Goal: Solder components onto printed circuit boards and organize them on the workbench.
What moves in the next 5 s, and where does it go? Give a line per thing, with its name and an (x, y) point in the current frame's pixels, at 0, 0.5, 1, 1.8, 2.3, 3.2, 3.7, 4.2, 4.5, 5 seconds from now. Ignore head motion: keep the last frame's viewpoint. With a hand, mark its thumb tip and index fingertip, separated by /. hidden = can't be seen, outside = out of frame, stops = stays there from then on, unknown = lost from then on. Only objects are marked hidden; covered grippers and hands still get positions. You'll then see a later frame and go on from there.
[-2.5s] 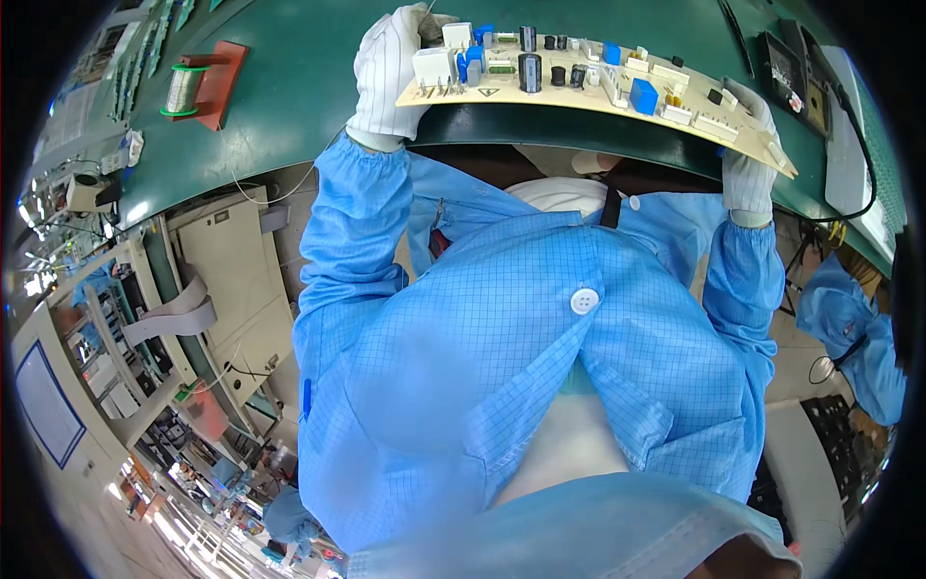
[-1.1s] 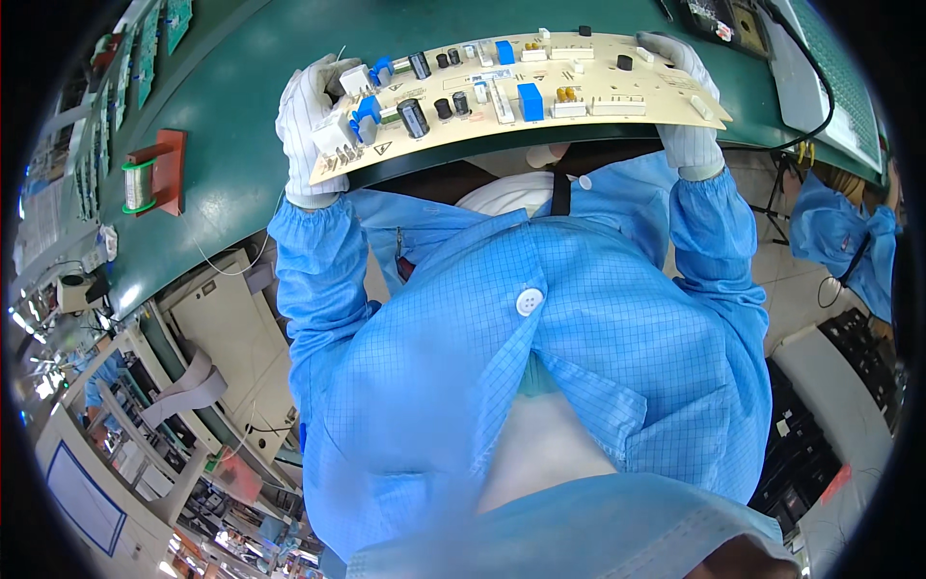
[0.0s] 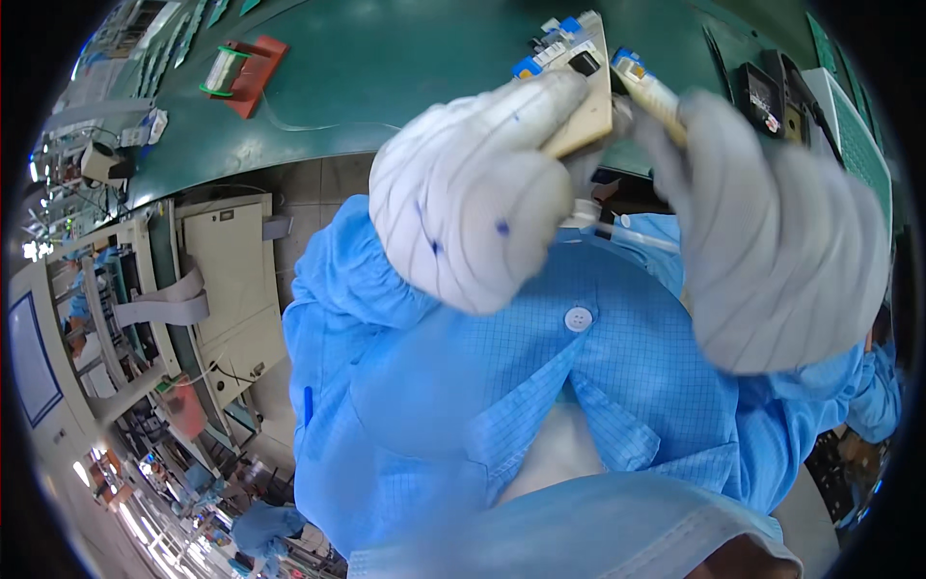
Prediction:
green and cream circuit board: (576, 80) (441, 112) (449, 103) (462, 34) (451, 22) (381, 65) (543, 70) (639, 116) (652, 120) (649, 118)
green and cream circuit board: (651, 94) (705, 107) (760, 128) hidden hidden hidden hidden hidden hidden hidden
thin silver solder wire: (311, 127) (250, 153) (246, 122) (269, 86) (241, 111) (209, 144) (359, 88) (334, 148) (339, 132) (338, 115)
left hand: (595, 178)/(589, 129) (360, 163)/(315, 170) (341, 167)/(301, 177) (486, 136)/(512, 91) (469, 110)/(458, 70) (382, 145)/(379, 93) (629, 200)/(648, 138) (533, 90)/(503, 72) (545, 97)/(520, 99) (551, 107)/(537, 100)

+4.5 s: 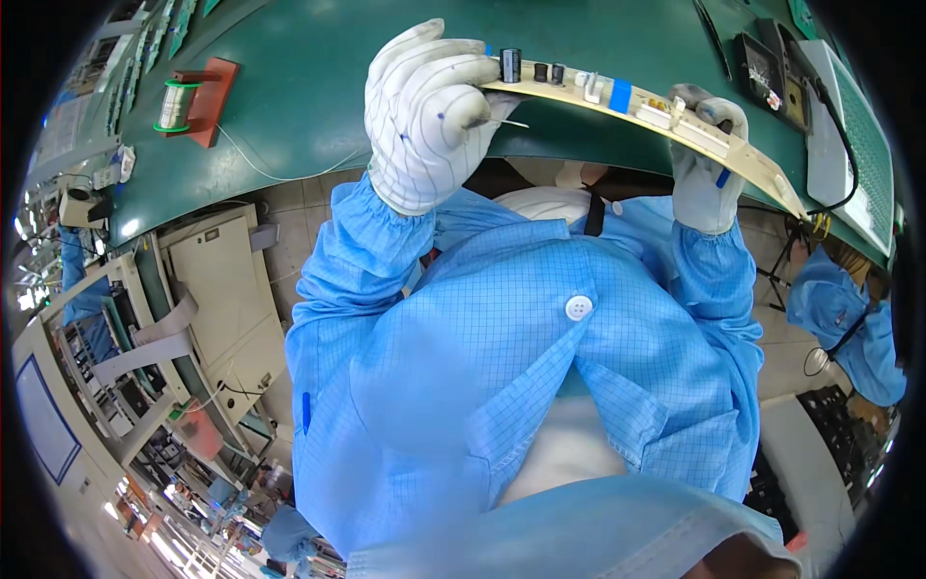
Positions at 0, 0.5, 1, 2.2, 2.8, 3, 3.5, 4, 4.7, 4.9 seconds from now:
green and cream circuit board: (644, 110) (640, 106) (663, 27) (352, 32) (351, 40) (355, 37) (372, 24) (370, 21) (364, 28) (289, 51)
thin silver solder wire: (287, 178) (281, 162) hidden (221, 174) (220, 179) (223, 177) (237, 208) (239, 214) (226, 205) (247, 156)
left hand: (516, 95)/(486, 104) (523, 108)/(506, 107) (444, 184)/(298, 124) (249, 79)/(244, 92) (250, 80)/(245, 96) (251, 76)/(247, 92) (262, 70)/(254, 82) (266, 72)/(253, 83) (250, 80)/(246, 88) (170, 124)/(177, 129)
right hand: (718, 137)/(701, 108) (721, 129)/(701, 97) (708, 78)/(723, 37) (468, 101)/(477, 86) (465, 95)/(489, 83) (468, 94)/(491, 81) (480, 88)/(503, 75) stops

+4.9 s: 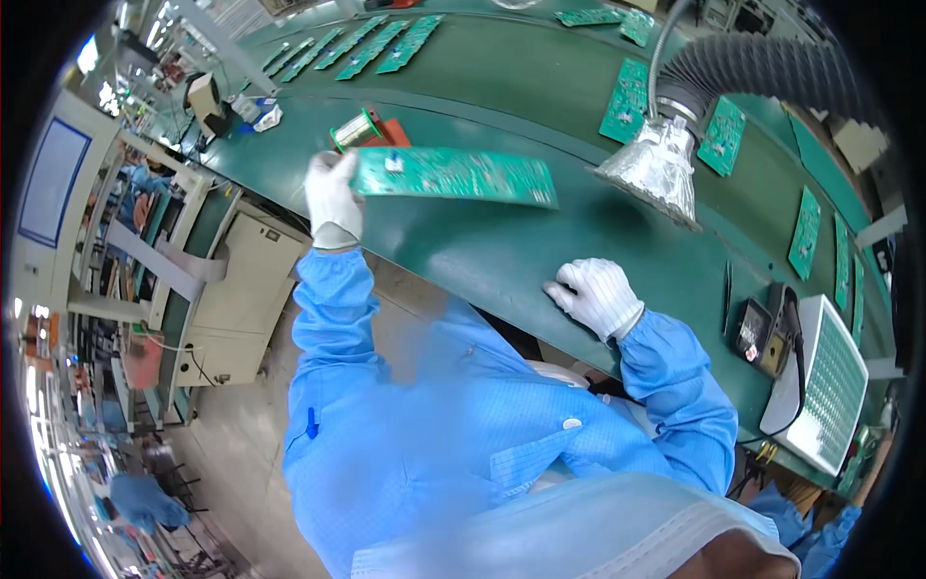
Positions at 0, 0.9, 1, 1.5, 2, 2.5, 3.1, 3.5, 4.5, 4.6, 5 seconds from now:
green and cream circuit board: (454, 175) (521, 65) (515, 64) (507, 65) (510, 63) (514, 66) (530, 71) (533, 72) (516, 69) (522, 68) (537, 70)
thin silver solder wire: (368, 217) (475, 165) (470, 163) (474, 162) (478, 161) (481, 159) (485, 159) (486, 155) (499, 159) stops
left hand: (352, 151)/(348, 156) (495, 92)/(496, 91) (487, 91)/(489, 89) (486, 92)/(479, 87) (487, 84)/(471, 85) (488, 90)/(484, 88) (493, 85)/(487, 82) (500, 86)/(492, 85) (484, 90)/(475, 88) (496, 96)/(487, 88) (512, 94)/(502, 90)
right hand: (551, 287)/(570, 287) (549, 295)/(566, 297) (545, 294)/(562, 297) (545, 291)/(560, 290) (543, 294)/(555, 289) (541, 295)/(555, 290) (543, 291)/(561, 290) (543, 293)/(560, 291) (535, 296)/(550, 292) (536, 295)/(551, 291) (548, 299)/(570, 298)

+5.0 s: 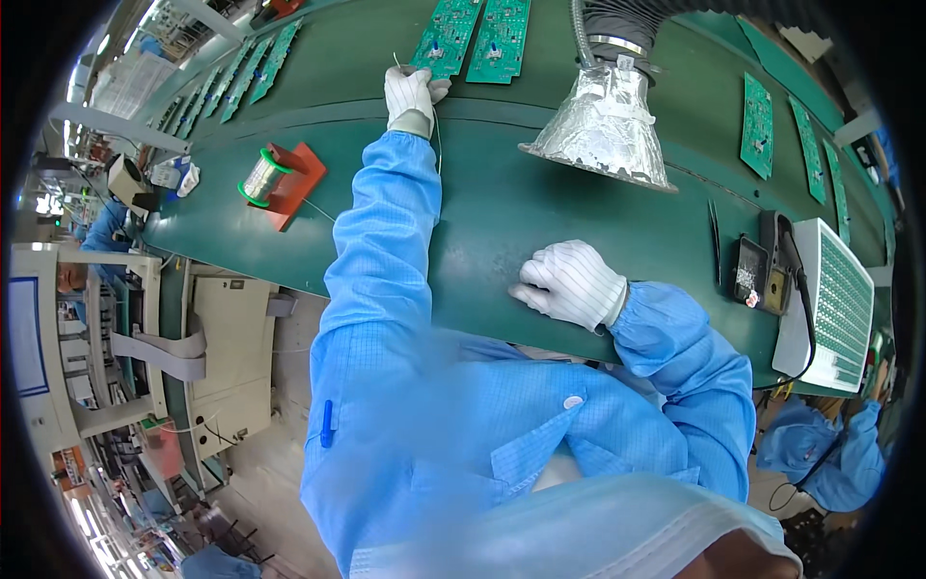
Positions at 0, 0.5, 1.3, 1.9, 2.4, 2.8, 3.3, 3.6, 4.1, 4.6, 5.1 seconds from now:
green and cream circuit board: (447, 35) (381, 47) (347, 48) stops
green and cream circuit board: (501, 36) (501, 36) (487, 30) (424, 31) (396, 40) stops
green and cream circuit board: hidden hidden hidden hidden (621, 45) (612, 29) (463, 24) (471, 25) (427, 38) stops
green and cream circuit board: (757, 126) (757, 126) (757, 126) (757, 126) (757, 126) (757, 126) (757, 126) (757, 126) (730, 96) (654, 62) (554, 38)
green and cream circuit board: (807, 149) (807, 149) (807, 149) (807, 149) (807, 149) (807, 149) (807, 149) (807, 149) (807, 149) (807, 149) (781, 114)
thin silver solder wire: (438, 145) (406, 148) (341, 202) (336, 194) (360, 171) (362, 169) (326, 196) (323, 199) (342, 187) (350, 182) (331, 195)
left hand: (425, 70)/(414, 68) (368, 82)/(355, 83) (503, 69)/(457, 56) (484, 48)/(441, 34) (575, 71)/(551, 49) (570, 58)/(547, 48) (465, 71)/(429, 64) (469, 70)/(429, 60) (560, 103)/(537, 71) (562, 96)/(540, 71) (563, 106)/(542, 75)
right hand: (521, 295)/(545, 286) (522, 293)/(548, 287) (517, 294)/(543, 285) (514, 291)/(540, 283) (517, 294)/(535, 286) (513, 293)/(536, 283) (520, 305)/(549, 293) (807, 208)/(803, 181) (706, 117)/(740, 123) (621, 83)/(637, 73) (785, 144)/(799, 151)

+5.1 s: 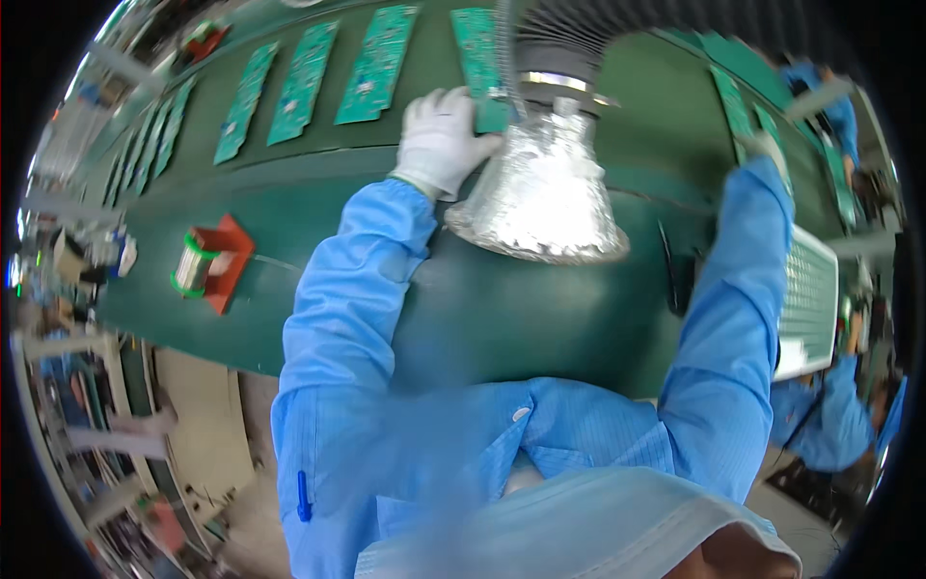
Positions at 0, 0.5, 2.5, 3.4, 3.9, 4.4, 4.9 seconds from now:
green and cream circuit board: (480, 61) (444, 78) hidden (445, 62) (375, 85) stops
green and cream circuit board: (732, 110) (684, 104) (533, 75) (533, 75) (526, 67) (517, 59) (553, 57)
green and cream circuit board: (771, 133) (771, 133) (762, 140) (621, 118) (599, 74) (620, 77) hidden
thin silver solder wire: (263, 274) (247, 294) (266, 267) (282, 253) (279, 243) (292, 243) (320, 209)
left hand: (494, 137)/(468, 105) (439, 137)/(431, 127) (396, 164)/(397, 141) (514, 118)/(494, 98) (494, 106)/(482, 107) (519, 95)/(500, 85) (545, 93)/(532, 81)
right hand: (735, 134)/(750, 138) (683, 137)/(696, 128) (792, 186)/(806, 187) (599, 118)/(624, 78) (575, 118)/(609, 93) (609, 116)/(643, 95) (653, 113)/(658, 91)

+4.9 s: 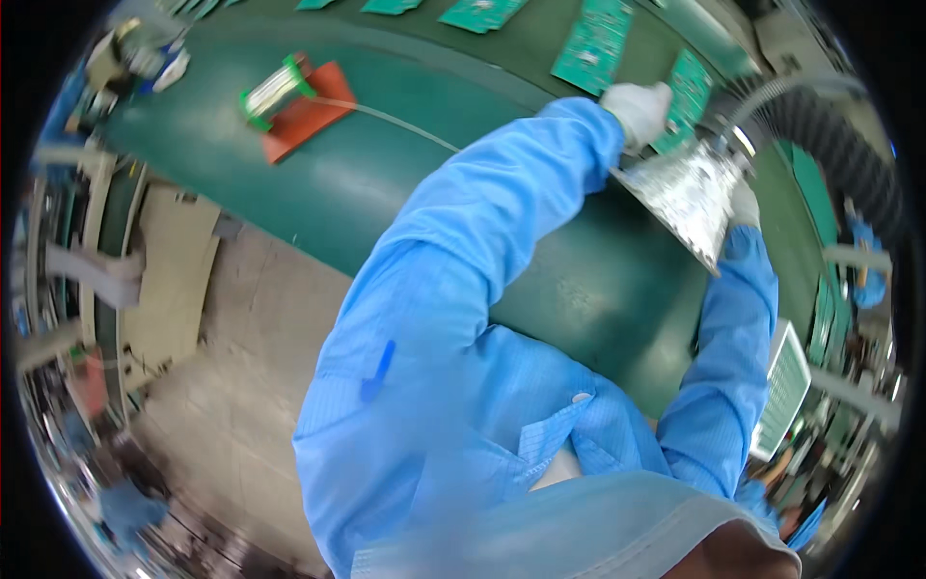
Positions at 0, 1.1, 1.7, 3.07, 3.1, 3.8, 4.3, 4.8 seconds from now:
black tweezers: (701, 303) (701, 303) (701, 303) (692, 403) (693, 434) (708, 401) (724, 314) (721, 338)
thin silver solder wire: (398, 122) (327, 180) (230, 204) (402, 380) (411, 384) (465, 332) (445, 295) (455, 279)
left hand: (659, 120)/(650, 104) (538, 151)/(520, 128) (269, 224)/(240, 208) (568, 361)/(551, 349) (571, 364)/(558, 348) (620, 348)/(614, 343) (618, 355)/(612, 347) (621, 365)/(619, 357)
right hand: (719, 174)/(730, 159) (618, 329)/(625, 313) (592, 311)/(596, 292) (679, 393)/(688, 394) (679, 415)/(692, 413) (686, 382)/(692, 387) (691, 308)/(690, 310) (706, 354)/(721, 347)

